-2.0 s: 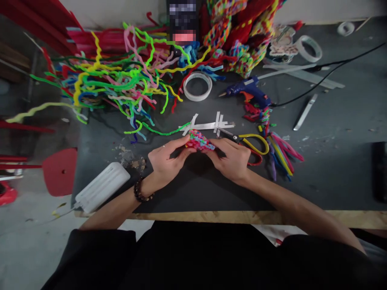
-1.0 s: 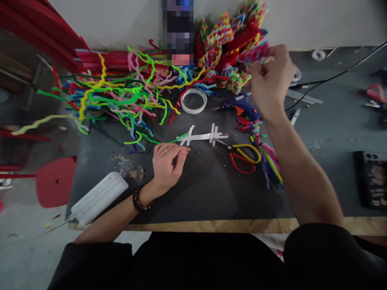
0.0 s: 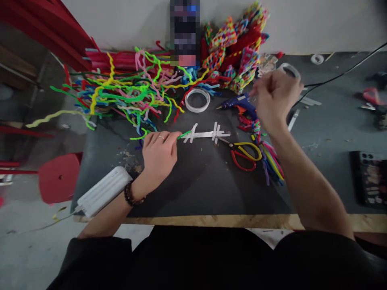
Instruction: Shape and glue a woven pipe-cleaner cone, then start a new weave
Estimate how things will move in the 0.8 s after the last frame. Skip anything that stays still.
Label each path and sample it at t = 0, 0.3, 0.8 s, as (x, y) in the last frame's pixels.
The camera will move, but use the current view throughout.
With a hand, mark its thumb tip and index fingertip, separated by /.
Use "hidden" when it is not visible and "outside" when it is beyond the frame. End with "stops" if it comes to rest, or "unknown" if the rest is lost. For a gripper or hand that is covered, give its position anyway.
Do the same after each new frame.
green pipe cleaner: (166, 138) (168, 142) (194, 159)
left hand: (175, 142)/(181, 136) (168, 146)/(174, 141) (191, 162)/(197, 157)

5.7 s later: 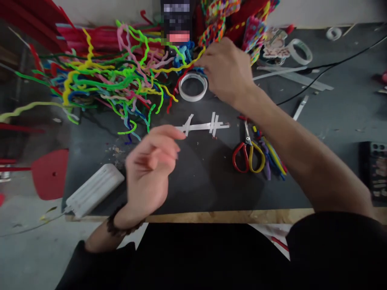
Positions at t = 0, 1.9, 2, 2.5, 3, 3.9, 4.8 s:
yellow pipe cleaner: (180, 68) (184, 150) (179, 155) (169, 147) (166, 149) (166, 148) (164, 145)
left hand: (160, 146)/(188, 157) (192, 207)/(208, 186) (214, 177)/(222, 154) (204, 153)/(206, 140) (201, 148)/(200, 147) (203, 149)/(198, 153) (194, 147)/(198, 151)
right hand: (206, 69)/(199, 71) (231, 161)/(209, 160) (229, 162)/(211, 163) (214, 140)/(211, 146) (212, 142)/(207, 144) (211, 138)/(210, 142) (201, 151)/(208, 153)

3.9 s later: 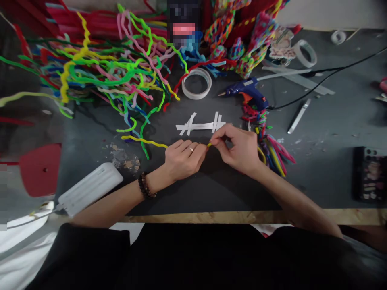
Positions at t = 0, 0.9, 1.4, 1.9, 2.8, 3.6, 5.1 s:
yellow pipe cleaner: (167, 147) (166, 145) (177, 143) (179, 146) (193, 142) (226, 145) (233, 146)
left hand: (206, 150)/(201, 154) (197, 147)/(201, 152) (202, 140)/(203, 143) (204, 147)/(203, 152) (193, 143)/(200, 148) (205, 153)/(215, 149) (215, 157)/(214, 170)
right hand: (215, 139)/(214, 142) (206, 152)/(212, 154) (219, 140)/(224, 140) (220, 135)/(230, 136) (224, 159)/(230, 164) (276, 113)/(292, 120) (268, 105)/(290, 110)

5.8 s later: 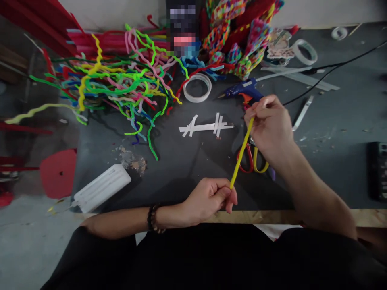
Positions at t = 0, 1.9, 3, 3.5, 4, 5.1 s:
yellow pipe cleaner: (242, 151) (232, 145) (224, 157) (219, 163) (211, 162) (212, 160)
left hand: (236, 191)/(236, 205) (209, 208)/(207, 196) (221, 224)/(216, 233) (222, 226)/(221, 225) (217, 225)/(216, 222) (226, 214)/(240, 208)
right hand: (249, 114)/(268, 108) (242, 91)/(257, 88) (230, 118)/(236, 109) (208, 116)/(210, 116) (209, 113)/(208, 96) (221, 126)/(221, 101)

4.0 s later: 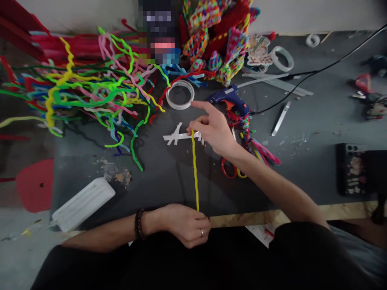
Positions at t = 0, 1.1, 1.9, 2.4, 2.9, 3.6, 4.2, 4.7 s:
yellow pipe cleaner: (195, 170) (197, 168) (181, 182) (181, 185) (189, 189) (188, 191) stops
left hand: (203, 230)/(202, 227) (209, 221)/(223, 214) (192, 186)/(196, 182) (193, 182)/(198, 174) (191, 178)/(195, 175) (190, 177)/(195, 170) (190, 178)/(195, 169) (191, 178)/(191, 166)
right hand: (191, 122)/(190, 104) (202, 136)/(201, 111) (183, 158)/(178, 147) (190, 153)/(180, 146) (191, 155)/(184, 153) (192, 155)/(185, 152) (191, 153)/(180, 147) (191, 153)/(181, 147)

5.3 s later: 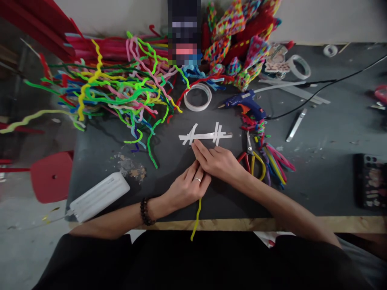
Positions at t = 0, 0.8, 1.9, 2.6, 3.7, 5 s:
yellow pipe cleaner: (201, 193) (196, 193) (192, 189) (191, 189) (182, 185) (186, 185)
left hand: (203, 179)/(207, 173) (203, 175)/(207, 164) (199, 165)/(203, 151) (200, 166)/(205, 151) (200, 165)/(210, 153) (203, 162)/(204, 144)
right hand: (207, 156)/(193, 147) (206, 155)/(194, 145) (205, 143)/(195, 137) (196, 130)/(196, 131) (200, 126)/(201, 130) (201, 128)/(198, 128)

